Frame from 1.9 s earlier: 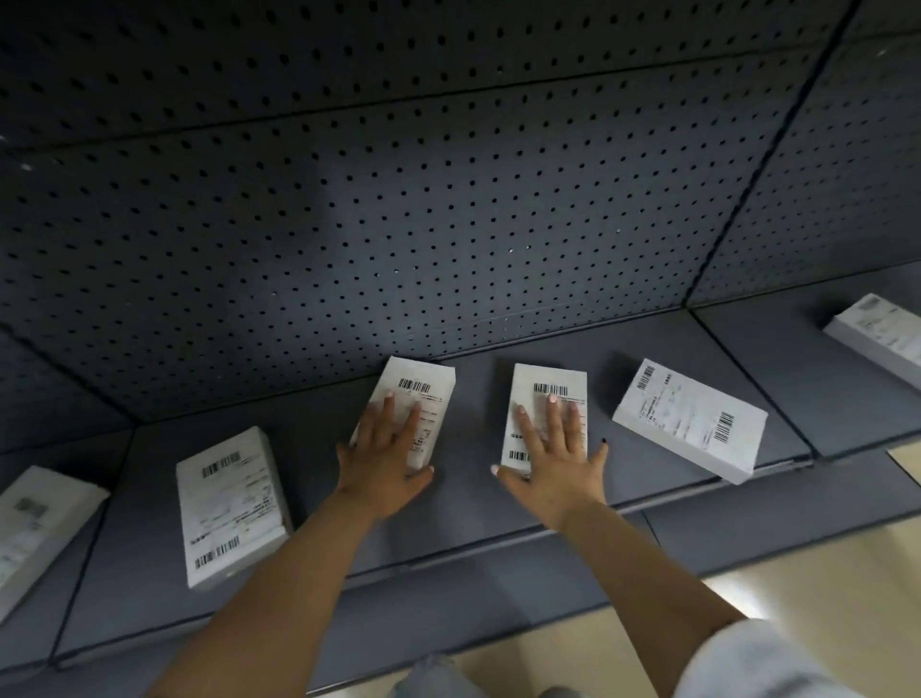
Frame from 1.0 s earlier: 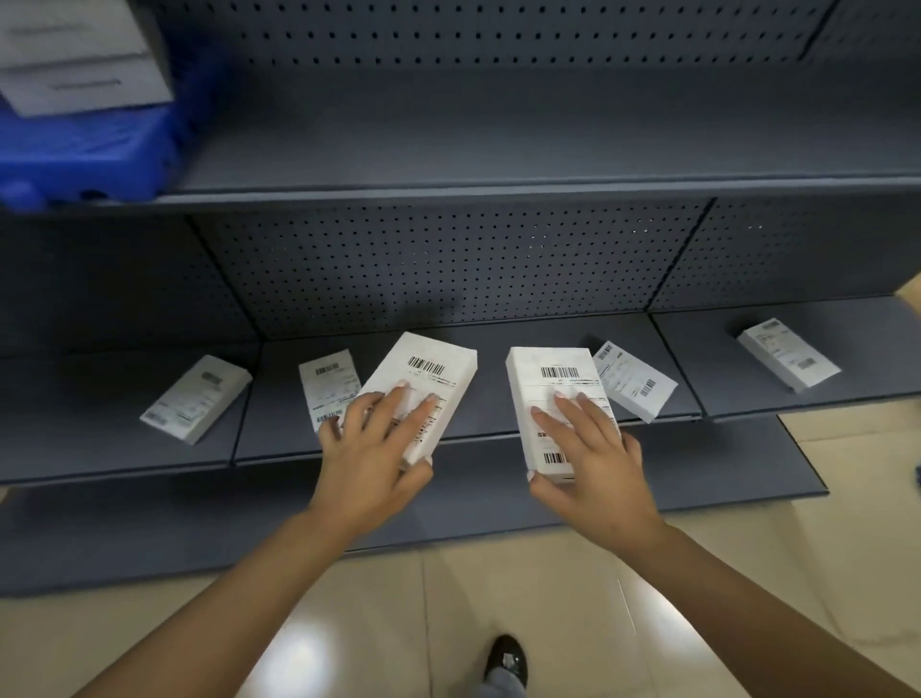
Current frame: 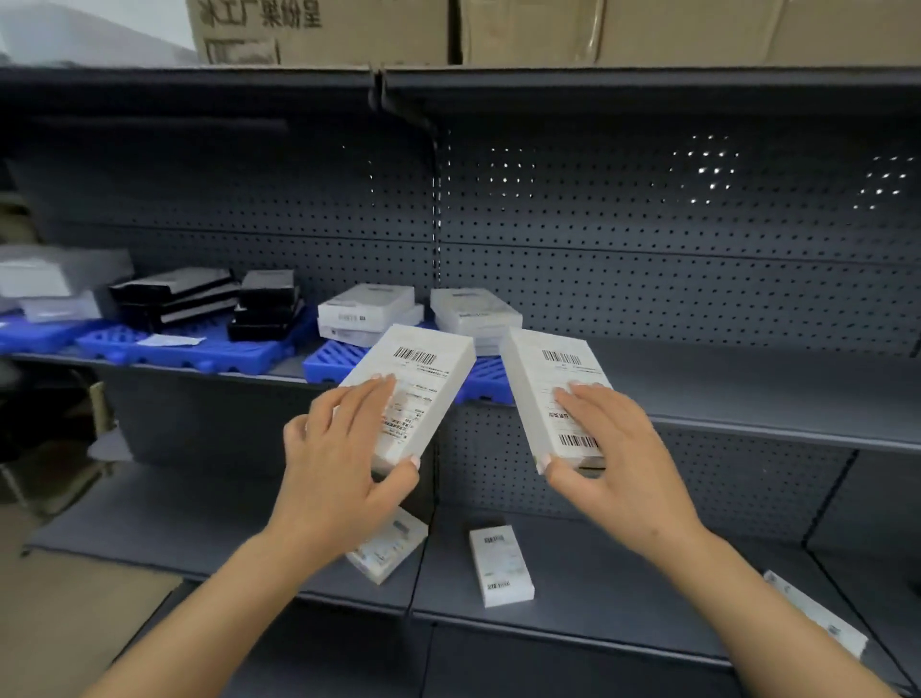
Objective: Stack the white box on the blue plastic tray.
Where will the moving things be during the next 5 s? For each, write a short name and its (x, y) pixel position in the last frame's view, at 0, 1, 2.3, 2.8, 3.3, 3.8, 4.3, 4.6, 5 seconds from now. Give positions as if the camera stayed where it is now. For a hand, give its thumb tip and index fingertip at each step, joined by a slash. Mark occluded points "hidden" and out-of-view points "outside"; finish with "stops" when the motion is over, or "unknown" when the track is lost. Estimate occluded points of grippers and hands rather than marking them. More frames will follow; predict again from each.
flat white box with barcode label: (407, 389) (373, 273) hidden hidden hidden hidden hidden hidden hidden
flat white box with barcode label: (558, 397) (472, 288) (475, 298) stops
flat white box with barcode label: (817, 616) (817, 616) (817, 616) (817, 616) (817, 616) (817, 616) (817, 616) (813, 611) (886, 636)
left hand: (410, 459)/(389, 384) (380, 292)/(378, 273) (787, 532)/(791, 474) outside outside outside/(908, 614) (909, 649)/(850, 599) (908, 682)/(854, 622) outside/(912, 626)
right hand: (549, 462)/(555, 390) (461, 299)/(459, 279) (838, 617)/(844, 561) outside outside outside outside outside outside

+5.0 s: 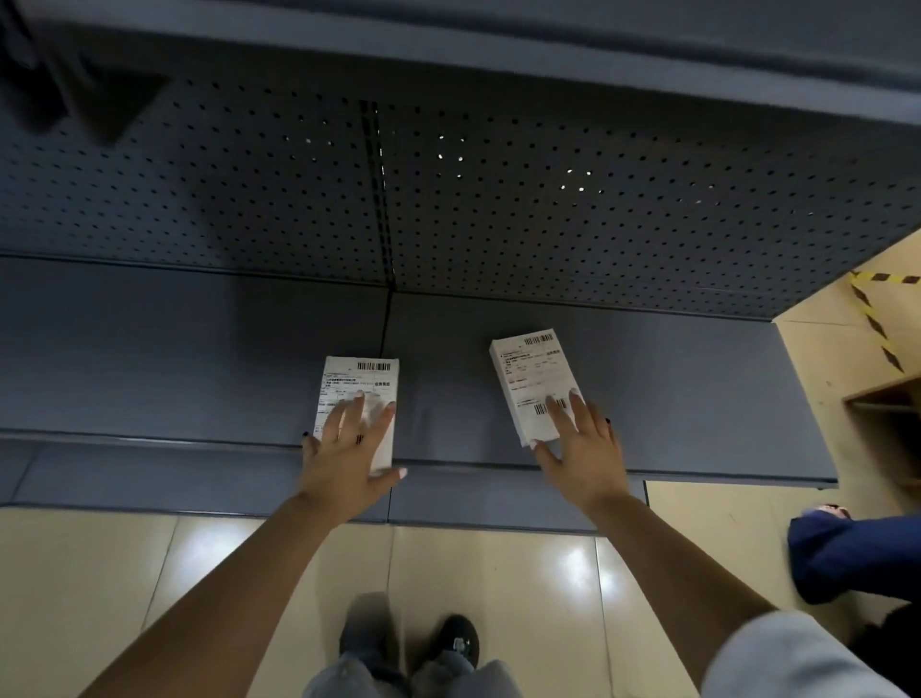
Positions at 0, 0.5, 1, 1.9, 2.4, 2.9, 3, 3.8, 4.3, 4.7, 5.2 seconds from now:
flat white box with barcode label: (357, 412) (326, 426) (77, 500) hidden hidden hidden hidden hidden hidden hidden hidden
flat white box with barcode label: (535, 386) (521, 412) (351, 432) hidden hidden hidden hidden hidden hidden hidden hidden
left hand: (402, 469)/(387, 401) (368, 481)/(354, 418) (91, 643)/(84, 522) unknown
right hand: (535, 437)/(551, 395) (504, 466)/(516, 395) (288, 595)/(299, 477) unknown

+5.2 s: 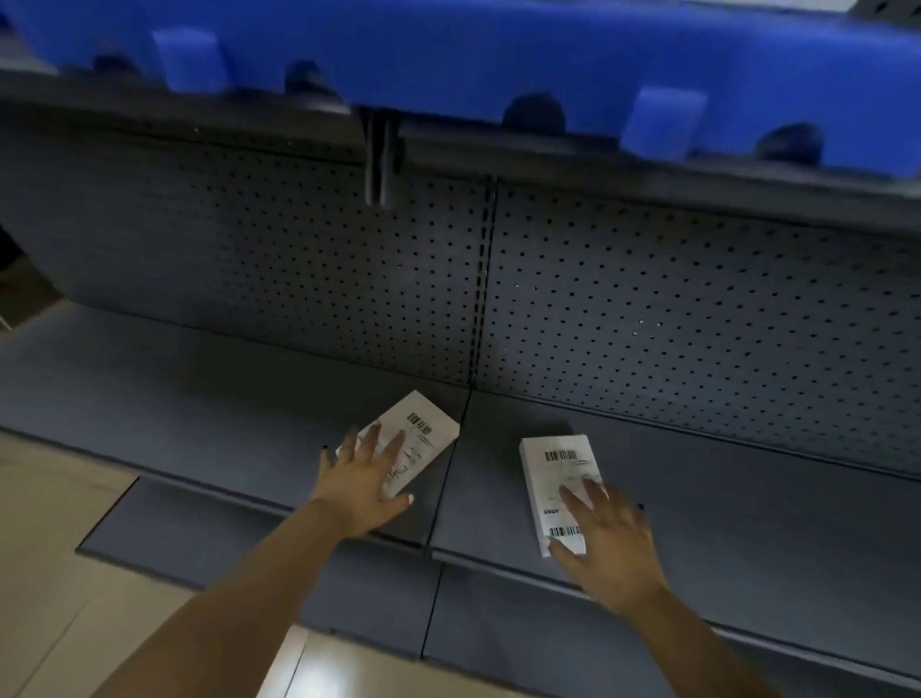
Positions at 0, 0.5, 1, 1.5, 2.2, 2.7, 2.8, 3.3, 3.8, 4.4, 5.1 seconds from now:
flat white box with barcode label: (403, 442) (418, 478) (337, 526) hidden outside hidden hidden hidden hidden hidden hidden
flat white box with barcode label: (563, 492) (576, 514) (612, 586) hidden outside hidden hidden hidden hidden hidden hidden
left hand: (413, 493)/(401, 426) (405, 546)/(410, 490) outside/(291, 557) unknown
right hand: (548, 540)/(561, 499) (558, 581)/(559, 508) outside/(586, 619) unknown

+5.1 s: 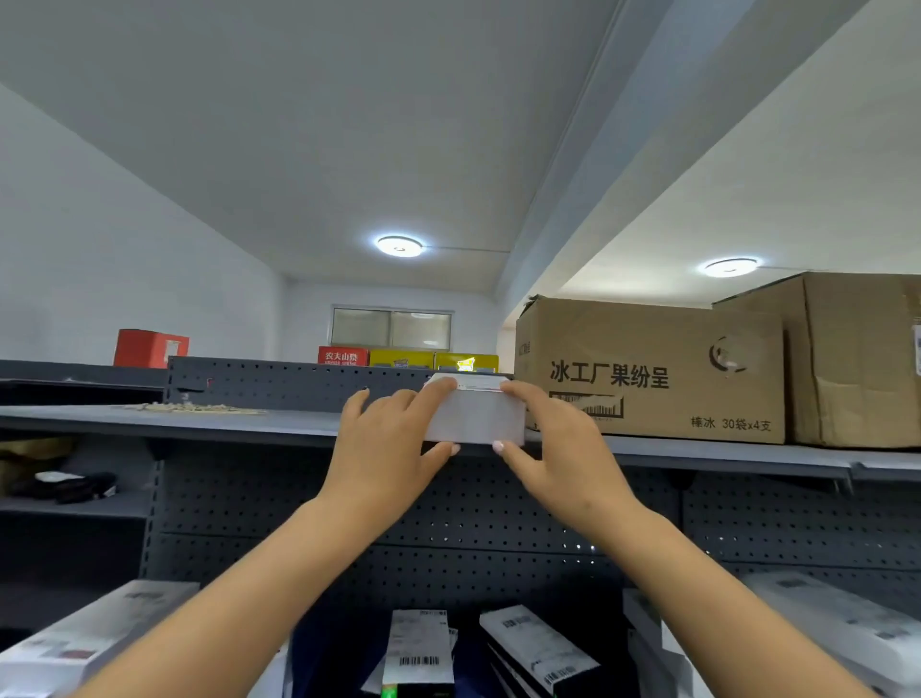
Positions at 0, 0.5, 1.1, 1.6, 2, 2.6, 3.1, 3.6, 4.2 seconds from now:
thick white box with hang tab and red-marked label: (472, 407) (482, 437) (499, 614) outside (272, 614) (267, 605) (271, 598) (287, 581) (291, 582)
left hand: (454, 441)/(448, 375) (451, 520)/(438, 427) outside outside outside/(235, 637) (227, 658)/(238, 603) (232, 649)/(204, 569) (249, 679)/(233, 600) (237, 697)/(249, 631)
right hand: (493, 439)/(500, 375) (512, 529)/(527, 444) outside/(539, 697) outside (276, 688)/(282, 625) (268, 643)/(275, 599) (266, 638)/(315, 567) (255, 690)/(276, 637) (270, 656)/(280, 638)

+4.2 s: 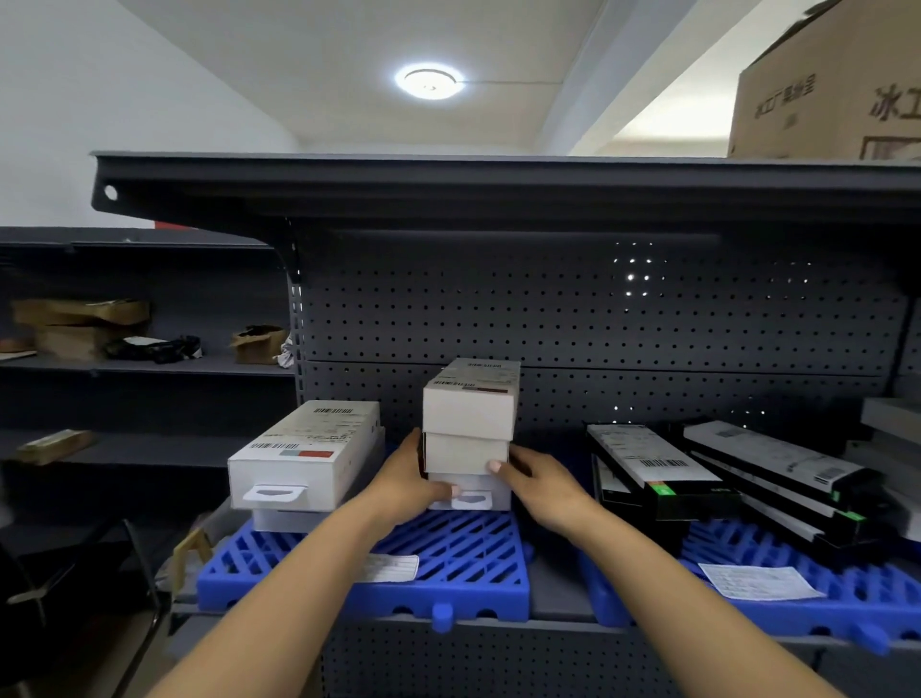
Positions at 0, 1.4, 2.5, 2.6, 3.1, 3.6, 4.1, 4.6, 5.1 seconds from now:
left hand: (459, 494)/(448, 440) (497, 451)/(466, 380) (440, 396)/(434, 370) (432, 396)/(434, 366) (453, 395)/(437, 364) (515, 422)/(452, 364) (455, 402)/(453, 389) (446, 401)/(448, 384) (449, 411)/(456, 406)
right hand: (490, 459)/(485, 446) (497, 445)/(500, 384) (548, 414)/(555, 367) (543, 416)/(551, 369) (504, 442)/(521, 370) (544, 417)/(535, 378) (511, 425)/(515, 380) (497, 448)/(512, 385) (501, 459)/(498, 427)

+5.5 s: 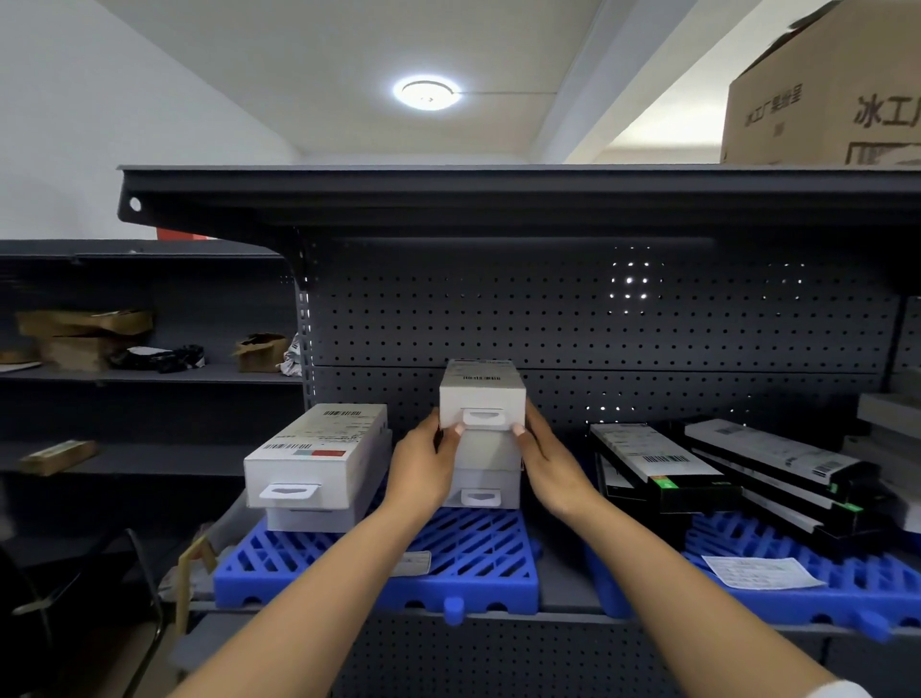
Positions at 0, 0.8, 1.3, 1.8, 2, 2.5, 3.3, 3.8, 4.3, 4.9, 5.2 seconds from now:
thick white box with hang tab and red-marked label: (318, 453) (318, 453) (318, 453) (318, 453) (318, 453) (318, 453) (322, 447) (329, 435) (325, 424) stops
left hand: (456, 420)/(462, 407) (454, 427)/(450, 408) (456, 469)/(460, 438) (461, 464)/(462, 441) (461, 463)/(456, 435) (441, 478)/(411, 418) (279, 473)/(287, 435) (286, 484)/(295, 431) (293, 464)/(290, 422) (297, 462)/(302, 419) (293, 464)/(302, 408)
right hand: (515, 421)/(515, 390) (512, 424)/(502, 406) (505, 470)/(500, 446) (508, 459)/(499, 446) (507, 460)/(507, 437) (504, 493)/(499, 430) (345, 480)/(345, 425) (337, 483)/(345, 424) (341, 465)/(348, 409) (348, 463)/(357, 407) (352, 459)/(362, 393)

